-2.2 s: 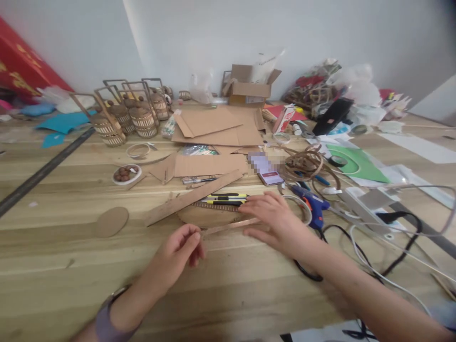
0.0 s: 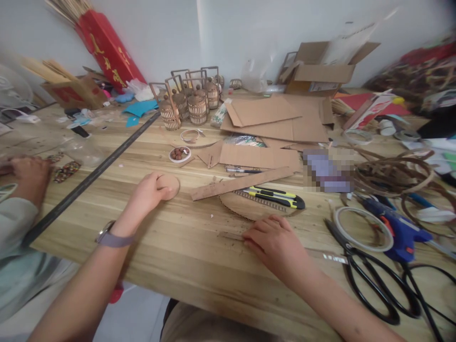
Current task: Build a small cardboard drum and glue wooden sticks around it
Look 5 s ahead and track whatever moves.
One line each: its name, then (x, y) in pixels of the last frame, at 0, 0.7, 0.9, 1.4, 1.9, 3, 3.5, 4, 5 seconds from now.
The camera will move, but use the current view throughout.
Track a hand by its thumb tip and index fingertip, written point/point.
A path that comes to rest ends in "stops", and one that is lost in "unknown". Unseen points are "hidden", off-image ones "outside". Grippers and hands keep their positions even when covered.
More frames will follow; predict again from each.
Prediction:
small round cardboard disc: (168, 186) (232, 231) (235, 245) (218, 234) (227, 227) (233, 232) (230, 228) (225, 223) (232, 232)
narrow corrugated cardboard strip with tape: (285, 247) (303, 249) stops
left hand: (171, 188)/(165, 181) (229, 231)/(234, 231) (224, 236)/(235, 247) (217, 232)/(223, 224) (218, 223)/(222, 227) (223, 231)/(229, 234) (222, 226)/(226, 228) (218, 222)/(220, 222) (222, 230)/(227, 231)

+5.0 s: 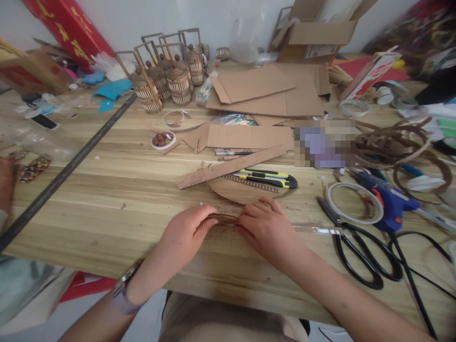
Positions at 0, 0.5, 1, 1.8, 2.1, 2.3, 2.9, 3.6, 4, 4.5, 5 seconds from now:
narrow corrugated cardboard strip with tape: (295, 228) (302, 231) (306, 228) (305, 222) (305, 221) (305, 219) (296, 210) (305, 216) (304, 215) (297, 210) (266, 209)
left hand: (211, 217)/(217, 218) (212, 218)/(218, 219) (213, 219)/(217, 222) (214, 220)/(220, 225) (214, 219)/(221, 224) (216, 218)/(223, 225) (221, 218)/(226, 225) (218, 217)/(221, 222) (217, 216)/(221, 224) (217, 217)/(225, 225) (218, 217)/(220, 228)
right hand: (238, 222)/(241, 228) (243, 224)/(245, 227) (249, 220)/(242, 216) (258, 216)/(245, 218) (256, 214)/(244, 216) (254, 213)/(244, 216) (244, 212)/(237, 214) (258, 213)/(245, 213) (253, 212)/(242, 209) (249, 214)/(238, 213) (268, 234)/(266, 235)

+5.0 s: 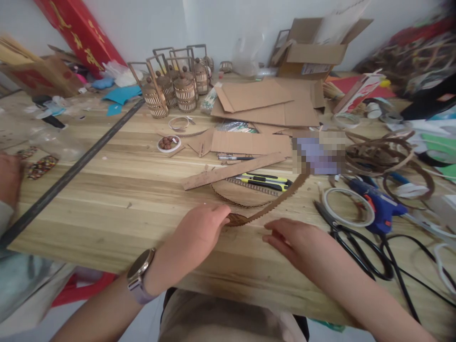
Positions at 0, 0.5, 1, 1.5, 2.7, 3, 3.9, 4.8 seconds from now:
small round cardboard disc: (233, 219) (234, 219) (234, 220) (233, 220) (234, 202) (237, 209) (243, 217) (256, 220)
narrow corrugated cardboard strip with tape: (267, 209) (268, 213) (262, 210) (254, 209) (268, 204) (265, 208) (262, 219) (266, 236)
left hand: (222, 217)/(223, 227) (222, 217)/(230, 221) (218, 219)/(230, 221) (222, 217)/(231, 223) (247, 211)/(249, 203) (246, 216)/(246, 214) (250, 225)/(251, 221) (238, 206)/(242, 206)
right hand: (268, 234)/(266, 235) (261, 217)/(256, 217) (255, 215)/(250, 215) (250, 214)/(245, 216) (253, 212)/(252, 208) (252, 212)/(252, 217) (249, 227)/(248, 196) (259, 213)/(267, 220)

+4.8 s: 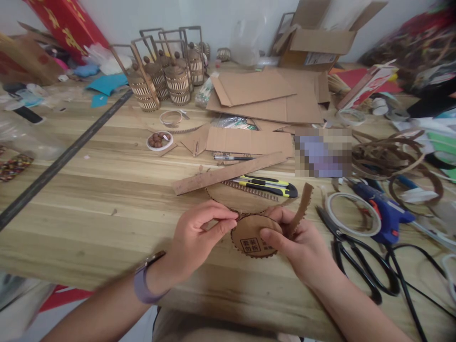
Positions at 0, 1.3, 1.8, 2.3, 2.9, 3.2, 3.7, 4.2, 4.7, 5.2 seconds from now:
small round cardboard disc: (256, 236) (248, 230) (225, 227) (232, 237) (238, 245) stops
narrow corrugated cardboard strip with tape: (266, 256) (257, 248) (236, 242) (240, 251) (246, 258) (244, 259) (241, 261) (242, 263) (247, 258) (235, 239)
left hand: (235, 219)/(240, 219) (256, 237)/(244, 217) (232, 217)/(225, 222) (240, 232)/(233, 238) (242, 242)/(233, 249) (241, 242)/(233, 247) (243, 239)/(231, 243) (243, 246)/(235, 249) (251, 249)/(252, 245) (247, 250)/(241, 253)
right hand: (259, 229)/(267, 234) (255, 228)/(265, 237) (277, 216)/(270, 209) (268, 225)/(269, 226) (256, 236)/(261, 238) (256, 238)/(261, 239) (263, 232)/(261, 227) (250, 240)/(255, 236) (248, 244)/(248, 233) (248, 247)/(239, 238)

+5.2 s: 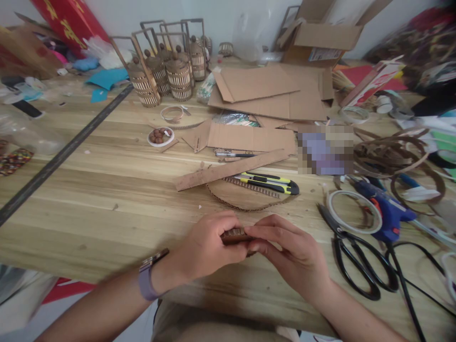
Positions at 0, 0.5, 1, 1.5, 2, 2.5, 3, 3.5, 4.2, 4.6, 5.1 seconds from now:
small round cardboard disc: (238, 241) (237, 243) (243, 245) (241, 225) (246, 228) (236, 206) (230, 211) (238, 224) (242, 222) (241, 212) (242, 217)
narrow corrugated cardboard strip with tape: (237, 235) (235, 237) (240, 236) (258, 237) (262, 243) (239, 204) (232, 234) (240, 248) (242, 242) (241, 232) (241, 239)
left hand: (248, 246)/(242, 248) (247, 252)/(237, 252) (256, 260)/(253, 237) (258, 260)/(246, 201) (268, 276)/(244, 197) (228, 209)/(234, 190) (215, 187)/(252, 209) (258, 260)/(235, 191) (238, 215)/(240, 217) (234, 205)/(232, 198) (231, 205)/(230, 197)
right hand: (250, 242)/(241, 234) (251, 248)/(239, 240) (259, 241)/(251, 237) (276, 254)/(263, 199) (265, 244)/(265, 195) (272, 226)/(257, 194) (259, 221)/(250, 201) (254, 217)/(244, 201) (254, 219)/(250, 200) (253, 216)/(246, 207) (254, 218)/(245, 213)

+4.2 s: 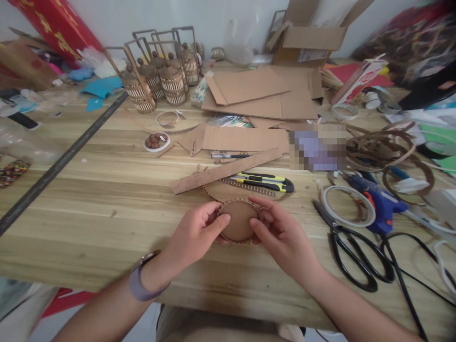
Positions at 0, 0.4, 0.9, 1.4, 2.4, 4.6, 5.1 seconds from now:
small round cardboard disc: (238, 221) (237, 212) (238, 216) (237, 226) (235, 221) (175, 186) hidden
narrow corrugated cardboard strip with tape: (239, 241) (238, 232) (238, 239) (237, 250) (236, 242) (168, 189) hidden
left hand: (233, 215)/(236, 217) (229, 205)/(228, 199) (226, 205)/(226, 198) (253, 259)/(223, 184) (245, 244)/(227, 194) (203, 181)/(206, 172) (185, 176)/(194, 165)
right hand: (249, 218)/(246, 200) (248, 216)/(241, 207) (250, 217)/(241, 213) (250, 215)/(232, 212) (251, 212)/(235, 205) unknown

